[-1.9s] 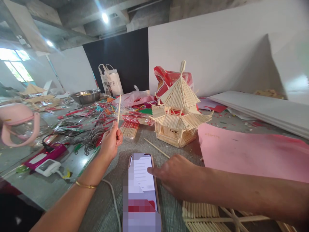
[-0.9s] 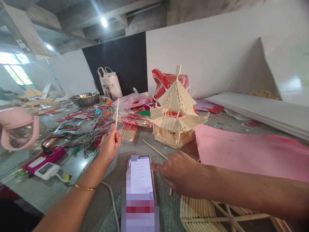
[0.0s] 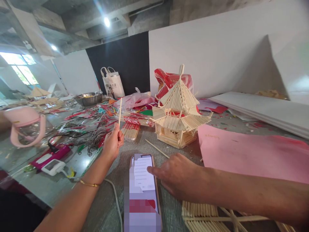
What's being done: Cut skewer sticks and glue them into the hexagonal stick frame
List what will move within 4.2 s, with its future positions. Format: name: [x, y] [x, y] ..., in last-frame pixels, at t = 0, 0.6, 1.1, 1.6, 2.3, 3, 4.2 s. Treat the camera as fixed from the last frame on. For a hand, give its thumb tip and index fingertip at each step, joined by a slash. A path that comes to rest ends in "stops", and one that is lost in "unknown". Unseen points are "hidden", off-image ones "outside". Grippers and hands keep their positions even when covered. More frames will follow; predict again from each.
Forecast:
right hand: [166, 181]/[152, 172] [167, 181]/[152, 171] [167, 182]/[152, 172] [160, 184]/[147, 175] [173, 198]/[154, 181] [166, 184]/[151, 176] [188, 207]/[169, 198]

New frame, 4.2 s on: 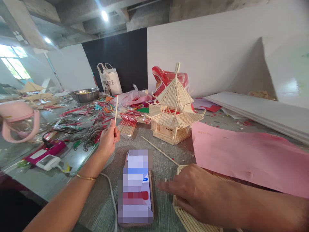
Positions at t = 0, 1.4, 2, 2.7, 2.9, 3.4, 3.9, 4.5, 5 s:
wooden skewer stick: [116, 111] [116, 112] [116, 112] [116, 113] [116, 112] [116, 112] [116, 112] [109, 105] [162, 155]
left hand: [115, 120]/[115, 134] [115, 120]/[115, 134] [114, 121]/[115, 133] [115, 120]/[115, 133] [114, 120]/[115, 133] [114, 121]/[115, 133] [114, 120]/[115, 134] [107, 116]/[110, 130] unknown
right hand: [178, 196]/[162, 189] [165, 187]/[147, 175] [168, 188]/[150, 177] [164, 190]/[146, 181] [163, 190]/[146, 180] [164, 191]/[147, 182] [163, 188]/[146, 180] [219, 228]/[189, 209] unknown

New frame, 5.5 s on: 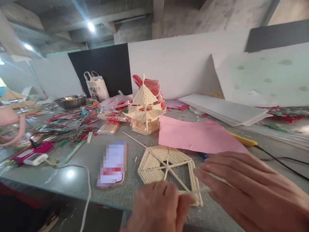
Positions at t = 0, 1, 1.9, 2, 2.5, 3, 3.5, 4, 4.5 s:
wooden skewer stick: [198, 191] [171, 173] [175, 187] [175, 187] [175, 188] [176, 188] [176, 189] [181, 189] [187, 188]
left hand: [185, 201]/[177, 207] [149, 179]/[151, 174] [152, 194]/[157, 189] [152, 194]/[156, 189] [154, 193]/[158, 187] [157, 197]/[161, 192] [155, 195]/[160, 191] [166, 191]/[170, 186] [180, 187]/[183, 193]
right hand: [217, 193]/[197, 181] [197, 173]/[196, 179] [196, 182]/[197, 189] [196, 183]/[197, 190] [196, 184]/[194, 191] [195, 185]/[195, 192] [194, 185]/[193, 193] [195, 187]/[194, 194] [195, 188]/[193, 193]

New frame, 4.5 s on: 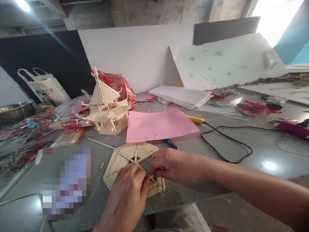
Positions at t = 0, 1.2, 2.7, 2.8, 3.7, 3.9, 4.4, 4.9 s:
wooden skewer stick: [151, 177] [145, 126] [128, 118] [127, 119] [142, 127] [143, 128] [145, 129] [146, 129]
blue-handled cutting pliers: [170, 144] [170, 144] [170, 144] [170, 144] [169, 149] stops
pink paper sheet: [159, 126] [158, 125] hidden hidden [162, 117] stops
left hand: [145, 178]/[149, 182] [134, 149]/[132, 152] [124, 133]/[121, 142] [124, 134]/[122, 143] [136, 139]/[136, 141] [137, 139]/[137, 142] [139, 142]/[139, 143] [142, 141]/[140, 141]
right hand: [157, 174]/[156, 179] [174, 137]/[173, 137] unknown

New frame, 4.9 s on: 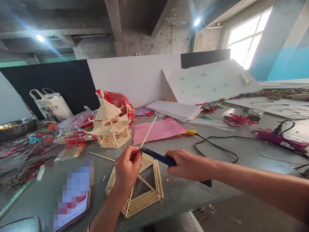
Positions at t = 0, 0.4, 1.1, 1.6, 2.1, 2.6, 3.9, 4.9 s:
wooden skewer stick: [144, 140] [144, 140] [147, 141] [152, 143] [149, 142] [149, 141] [144, 136] [139, 134]
blue-handled cutting pliers: [167, 160] [167, 161] [169, 162] [170, 160] [171, 161] [168, 155] [158, 144] [151, 140]
left hand: [141, 152]/[140, 152] [142, 151]/[138, 148] [144, 153]/[142, 146] [147, 155]/[145, 145] [146, 154]/[143, 144] [146, 150]/[143, 143] [143, 146]/[142, 145] [138, 140]/[137, 140]
right hand: [171, 170]/[172, 169] [171, 169]/[172, 169] [173, 171]/[174, 171] [174, 169]/[174, 170] [175, 171]/[177, 171] [173, 164]/[176, 165] [157, 153]/[165, 152] [150, 150]/[162, 149]

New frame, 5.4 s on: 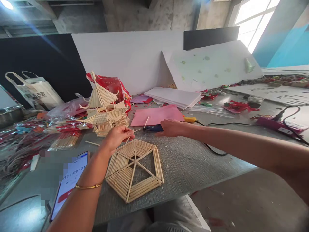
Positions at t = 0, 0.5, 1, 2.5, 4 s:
wooden skewer stick: [128, 139] [151, 175] [149, 174] [148, 175] hidden
blue-handled cutting pliers: [157, 128] [162, 136] stops
left hand: [135, 132]/[134, 135] [149, 170]/[149, 174] [148, 174]/[147, 176] [147, 176]/[147, 179] [143, 173]/[144, 180]
right hand: [155, 136]/[164, 129] [149, 132]/[153, 128] [152, 136]/[154, 133] [155, 137]/[156, 133] [167, 121]/[165, 119]

